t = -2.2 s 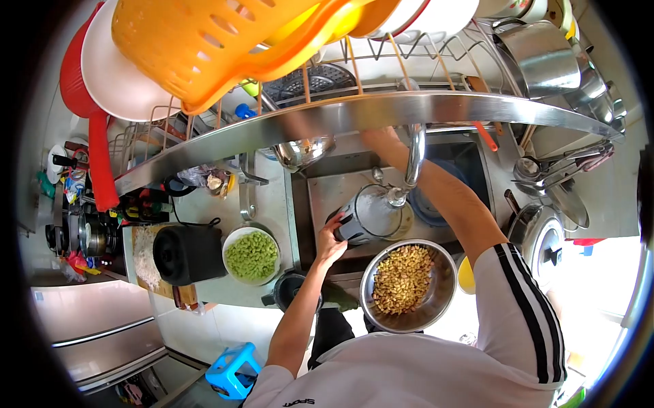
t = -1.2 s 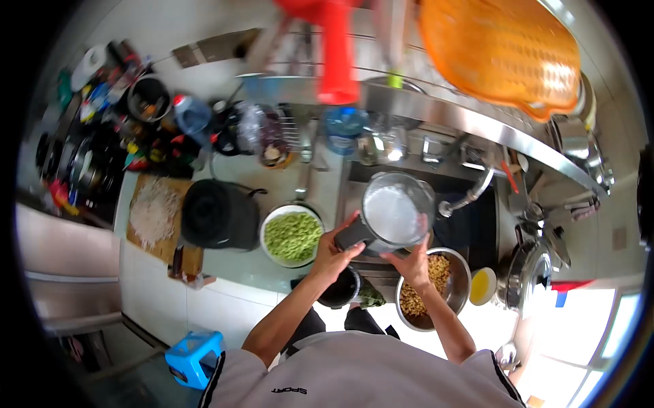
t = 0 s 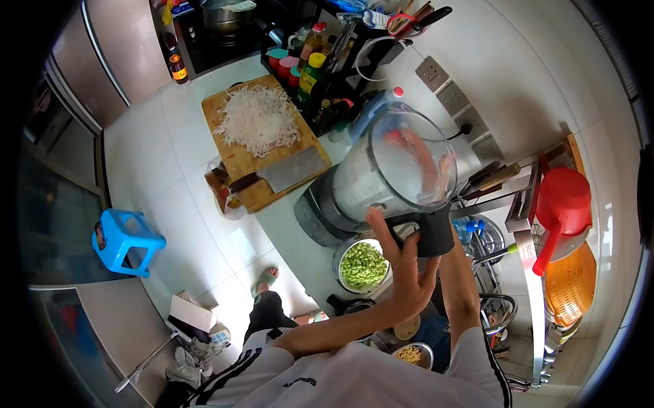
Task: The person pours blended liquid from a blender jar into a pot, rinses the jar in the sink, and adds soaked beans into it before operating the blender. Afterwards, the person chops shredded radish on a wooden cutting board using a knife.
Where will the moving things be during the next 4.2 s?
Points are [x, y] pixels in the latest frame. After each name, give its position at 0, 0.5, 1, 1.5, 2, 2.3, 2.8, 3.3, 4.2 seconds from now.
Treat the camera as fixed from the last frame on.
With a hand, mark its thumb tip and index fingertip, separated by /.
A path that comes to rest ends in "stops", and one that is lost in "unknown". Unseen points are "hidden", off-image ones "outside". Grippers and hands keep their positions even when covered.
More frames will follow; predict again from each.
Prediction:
clear blender jar with dark handle: [388, 173] [393, 163] [400, 171] [387, 165] [387, 176] [381, 186] stops
left hand: [435, 249]/[423, 227] [449, 224]/[434, 205] [415, 254]/[400, 218] [359, 219]/[346, 162] [361, 222]/[351, 168] [342, 224]/[329, 178] [395, 377]/[408, 373] [407, 361]/[420, 347] [417, 360]/[414, 362]
right hand: [456, 147]/[401, 129] [442, 132]/[401, 124] [427, 209]/[448, 175] [424, 215]/[444, 179] [420, 217]/[436, 196] [455, 315]/[457, 287] [405, 375]/[413, 370] [411, 375]/[419, 372] [421, 375]/[418, 370]

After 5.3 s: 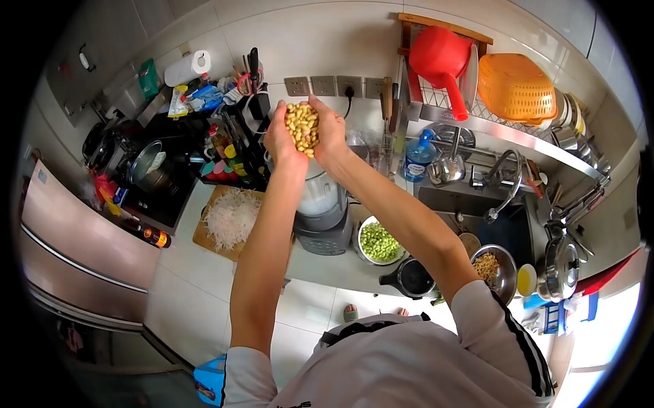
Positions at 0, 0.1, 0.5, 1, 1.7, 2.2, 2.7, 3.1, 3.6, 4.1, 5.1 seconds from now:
handful of soaked beans: [302, 128] [299, 134] [291, 149] hidden hidden hidden hidden hidden hidden hidden hidden
handful of soaked beans: hidden hidden hidden hidden hidden hidden hidden hidden [494, 274] [488, 281] [287, 155]
left hand: [283, 102]/[290, 106] [281, 107]/[286, 111] [282, 120]/[291, 118] [276, 108]/[290, 107] [477, 296]/[481, 281] [463, 289]/[460, 288] [472, 279]/[469, 277] [463, 286]/[459, 282] [459, 291]/[457, 292] [463, 292]/[451, 295] [330, 292]/[338, 287]
right hand: [313, 96]/[305, 105] [305, 102]/[300, 111] [298, 111]/[299, 118] [310, 91]/[290, 114] [485, 305]/[495, 282] [497, 276]/[503, 267] [507, 255]/[515, 243] [489, 275]/[494, 267] [497, 267]/[490, 268] [491, 269]/[488, 276] [273, 165]/[283, 163]

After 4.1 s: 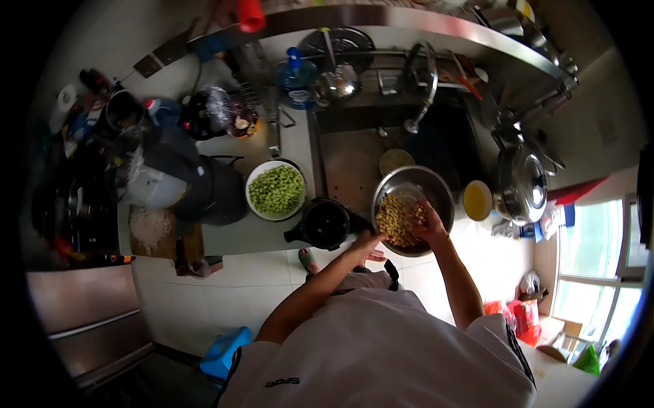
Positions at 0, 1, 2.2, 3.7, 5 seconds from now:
black blender lid: [325, 223] [325, 223] [321, 210] [114, 153] [139, 146]
handful of soaked beans: [419, 215] [114, 171] hidden hidden hidden
left hand: [388, 233]/[379, 235] [219, 277]/[229, 268] [290, 242]/[297, 240] [90, 151]/[94, 128] [104, 152]/[101, 138]
right hand: [421, 199]/[418, 209] [106, 188]/[118, 177] [363, 248]/[361, 246] [109, 188]/[88, 163] [153, 153]/[166, 128]

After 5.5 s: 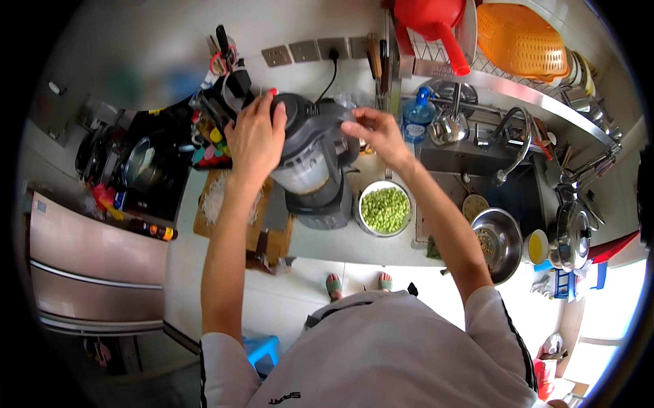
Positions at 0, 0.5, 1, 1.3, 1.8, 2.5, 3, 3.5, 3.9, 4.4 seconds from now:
black blender lid: [294, 120] [279, 126] stops
left hand: [280, 106]/[270, 95] [303, 299]/[297, 280] [274, 323]/[271, 313] [262, 333]/[260, 324] [256, 337]/[254, 328] [254, 342]/[252, 333] [252, 338]/[250, 330] [254, 344]/[251, 334] stops
right hand: [345, 127]/[346, 118] [390, 233]/[387, 232] [340, 228]/[350, 231] stops

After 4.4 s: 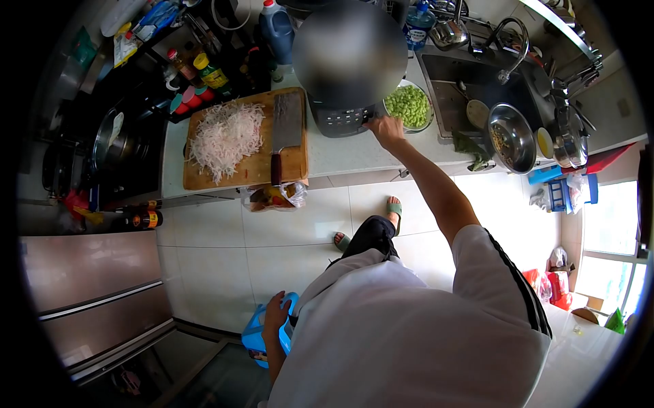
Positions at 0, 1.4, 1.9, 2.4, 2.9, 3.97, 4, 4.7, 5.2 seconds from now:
left hand: [290, 301]/[283, 292] [290, 301]/[283, 291] [292, 303]/[284, 294] [318, 314]/[312, 308] [350, 336]/[347, 335] [262, 346]/[267, 351] [261, 346]/[266, 352] [240, 331]/[241, 338] [208, 311]/[200, 312]
right hand: [364, 125]/[374, 128] [354, 134]/[366, 138] [349, 130]/[363, 134] [364, 189]/[378, 187] [407, 209]/[412, 207] [279, 275]/[286, 276] [277, 275]/[285, 275] [253, 257]/[259, 258] [231, 233]/[236, 236]

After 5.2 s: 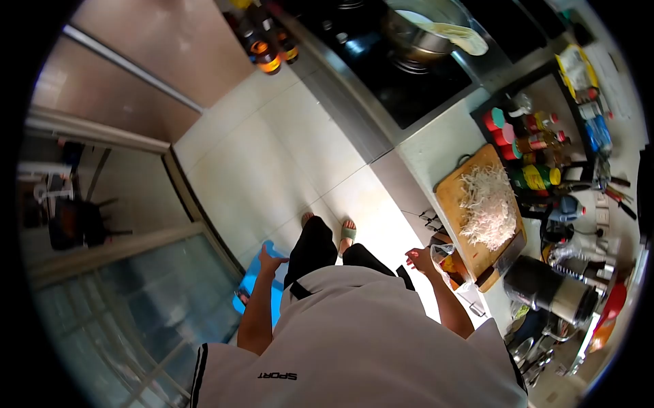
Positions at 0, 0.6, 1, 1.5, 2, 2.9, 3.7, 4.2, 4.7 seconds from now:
stray white radish shreds: hidden hidden [423, 157] [488, 189] [520, 237] [511, 181] [504, 184] [499, 191] hidden
left hand: [285, 259]/[264, 243] [250, 170]/[250, 164] [248, 158]/[250, 153] [324, 144]/[324, 141] [458, 173]/[464, 167] [499, 182]/[507, 180] [486, 163]/[494, 148] [497, 183]/[505, 184] [486, 174]/[497, 173]
right hand: [406, 253]/[404, 256] [416, 174]/[418, 176] [425, 154]/[425, 156] [487, 188]/[487, 187] [518, 236]/[520, 234] [506, 194]/[507, 188] [509, 189]/[510, 185] [508, 187]/[508, 186] [502, 184]/[503, 190]

